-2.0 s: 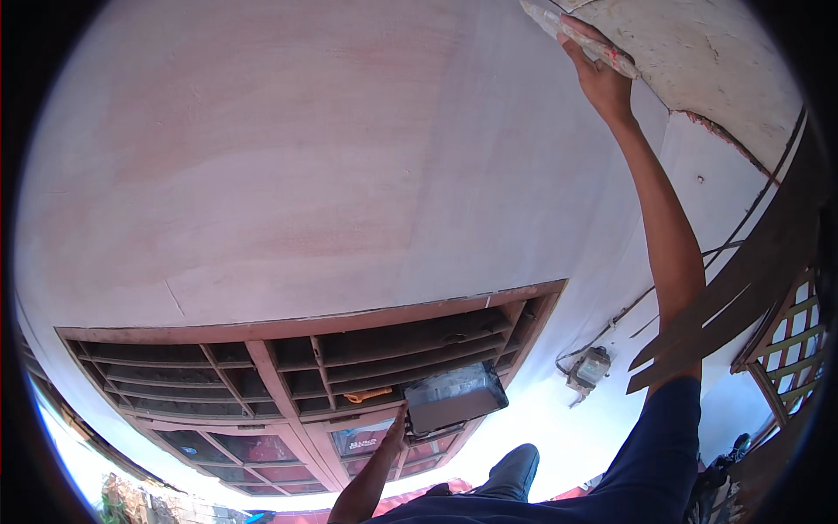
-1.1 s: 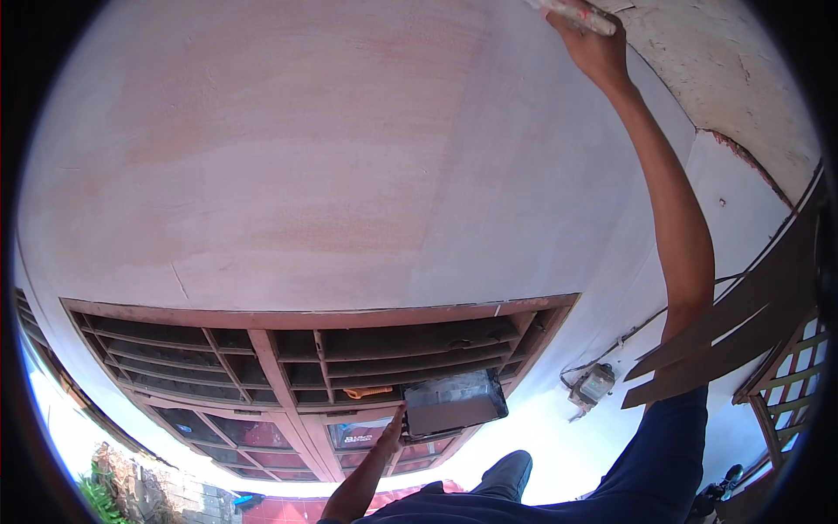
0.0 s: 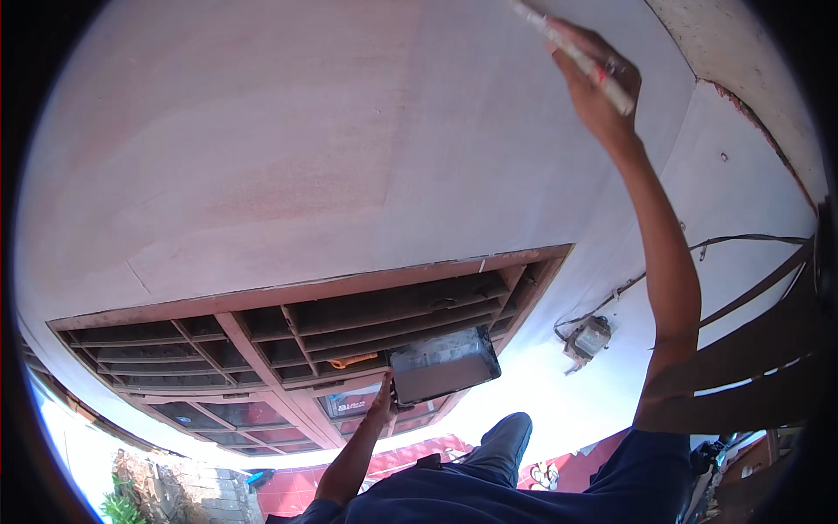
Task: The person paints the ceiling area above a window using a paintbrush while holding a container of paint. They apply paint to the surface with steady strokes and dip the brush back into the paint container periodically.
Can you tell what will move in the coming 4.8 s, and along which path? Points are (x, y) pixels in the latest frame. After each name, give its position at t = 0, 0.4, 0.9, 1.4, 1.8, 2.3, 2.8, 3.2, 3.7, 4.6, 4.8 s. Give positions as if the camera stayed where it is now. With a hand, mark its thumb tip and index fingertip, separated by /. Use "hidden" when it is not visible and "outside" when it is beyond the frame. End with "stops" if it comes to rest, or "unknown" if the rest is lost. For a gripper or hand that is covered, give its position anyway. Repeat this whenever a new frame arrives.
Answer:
wide paintbrush with pale handle: (576, 54) (502, 293) (519, 305) (483, 356) (449, 361) (464, 359) (457, 354) (449, 355) (441, 359) (467, 355) (468, 362)
left hand: (387, 371)/(405, 377) (388, 368)/(409, 378) (388, 366)/(411, 374) (391, 378)/(413, 378) (395, 379)/(413, 377) (402, 377)/(417, 373) (402, 376)/(414, 372) (388, 374)/(411, 377) (350, 472)/(342, 477) (276, 370)/(234, 358) (277, 366)/(241, 352)
right hand: (556, 46)/(553, 25) (503, 297)/(498, 277) (522, 303)/(522, 290) (475, 363)/(480, 352) (446, 371)/(449, 361) (457, 365)/(462, 355) (457, 362)/(462, 352) (441, 368)/(450, 357) (439, 373)/(450, 363) (485, 358)/(479, 351) (485, 366)/(477, 358)

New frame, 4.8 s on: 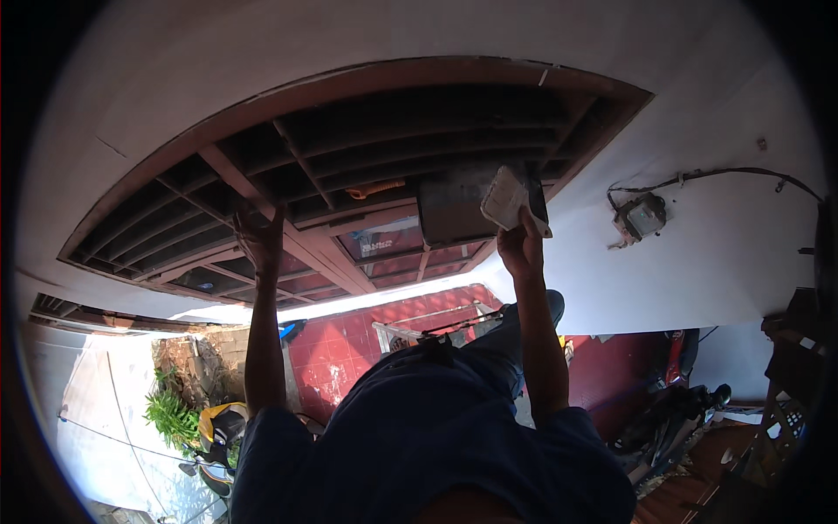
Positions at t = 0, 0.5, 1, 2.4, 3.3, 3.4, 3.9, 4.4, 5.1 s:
wide paintbrush with pale handle: (511, 202) (508, 61) hidden hidden hidden hidden hidden hidden hidden
left hand: (286, 204)/(246, 196) (284, 183)/(234, 176) (287, 182)/(254, 183) (285, 188)/(252, 187) (289, 187)/(255, 188) (288, 187)/(255, 188) (291, 187)/(246, 186) stops
right hand: (529, 210)/(522, 199) (506, 66)/(513, 35) unknown

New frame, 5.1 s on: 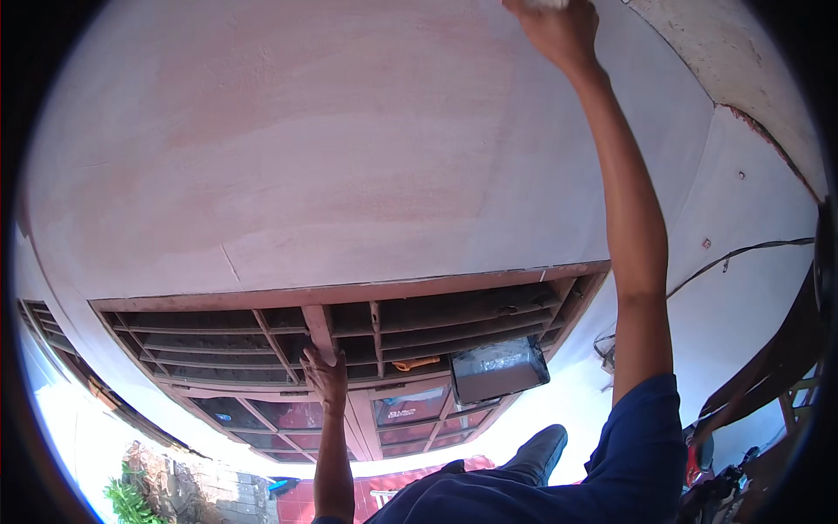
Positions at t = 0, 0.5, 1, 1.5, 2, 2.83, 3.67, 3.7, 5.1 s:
wide paintbrush with pale handle: (545, 4) (494, 236) (503, 356) (499, 367) (498, 369) (525, 364) (496, 242) (504, 237) (500, 301)
right hand: outside (478, 242)/(470, 223) (495, 362)/(496, 350) (495, 378)/(499, 367) (493, 381)/(499, 370) (535, 366)/(533, 356) (482, 250)/(483, 236) (483, 250)/(484, 236) (494, 293)/(492, 283)

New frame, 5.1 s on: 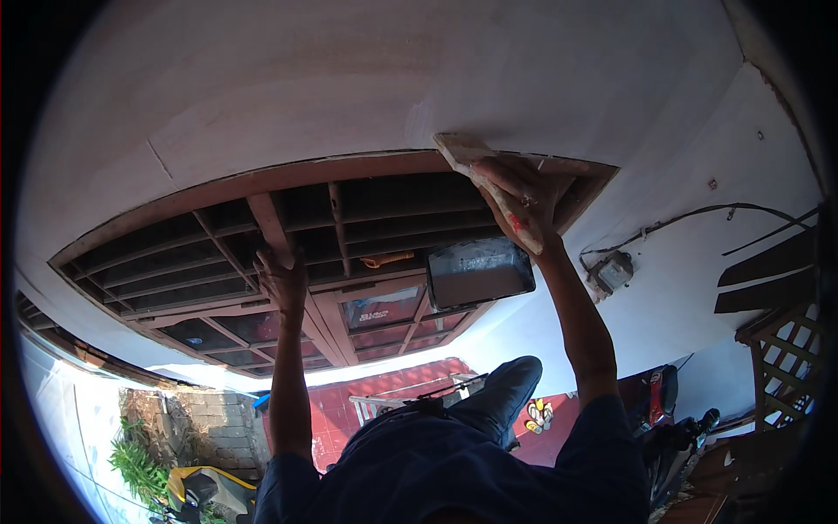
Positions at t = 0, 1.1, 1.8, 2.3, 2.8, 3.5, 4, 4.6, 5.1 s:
wide paintbrush with pale handle: (487, 186) outside outside hidden hidden hidden outside hidden hidden
right hand: (481, 176)/(479, 162) outside outside unknown

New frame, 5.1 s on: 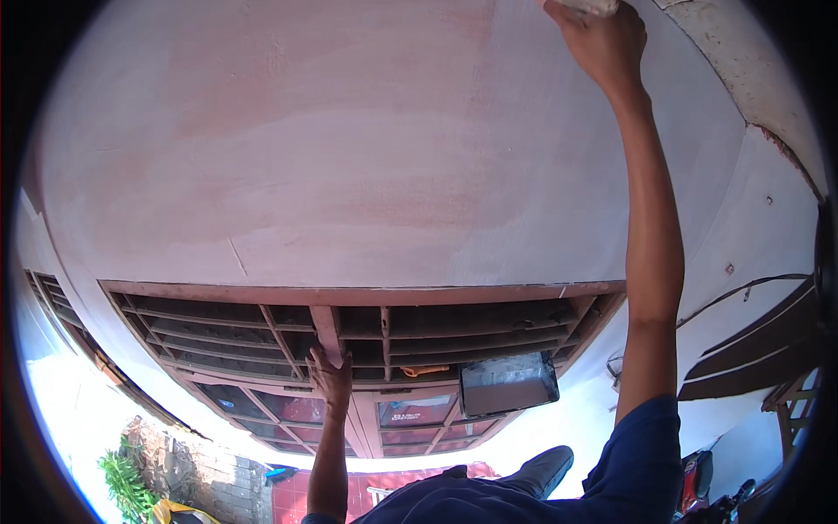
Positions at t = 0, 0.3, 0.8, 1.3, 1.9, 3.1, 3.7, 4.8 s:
wide paintbrush with pale handle: (587, 5) (483, 254) (613, 172) (515, 324) (505, 318) (483, 324) (579, 315) (522, 374)
right hand: (552, 1)/outside (481, 256)/(475, 235) (570, 146)/(575, 133) (510, 324)/(507, 307) (500, 320)/(499, 304) (474, 309)/(489, 299) (566, 305)/(580, 296) (515, 369)/(525, 356)

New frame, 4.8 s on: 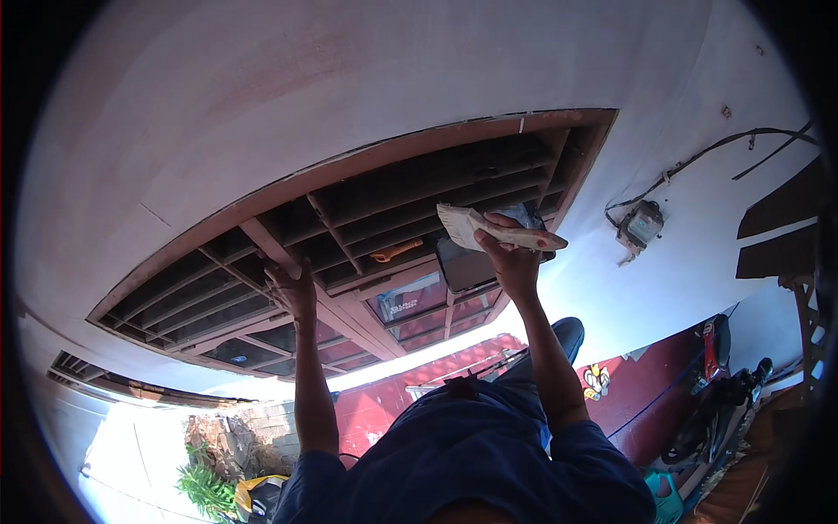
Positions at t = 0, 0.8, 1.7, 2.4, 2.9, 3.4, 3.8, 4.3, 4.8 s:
wide paintbrush with pale handle: (492, 232) (371, 78) outside hidden outside hidden hidden outside hidden
left hand: (304, 259)/(277, 265) (309, 257)/(281, 264) (308, 257)/(279, 263) (313, 257)/(274, 261) (308, 263)/(272, 267) (322, 259)/(285, 263) stops
right hand: (482, 227)/(491, 210) (357, 78)/(336, 56) outside unknown

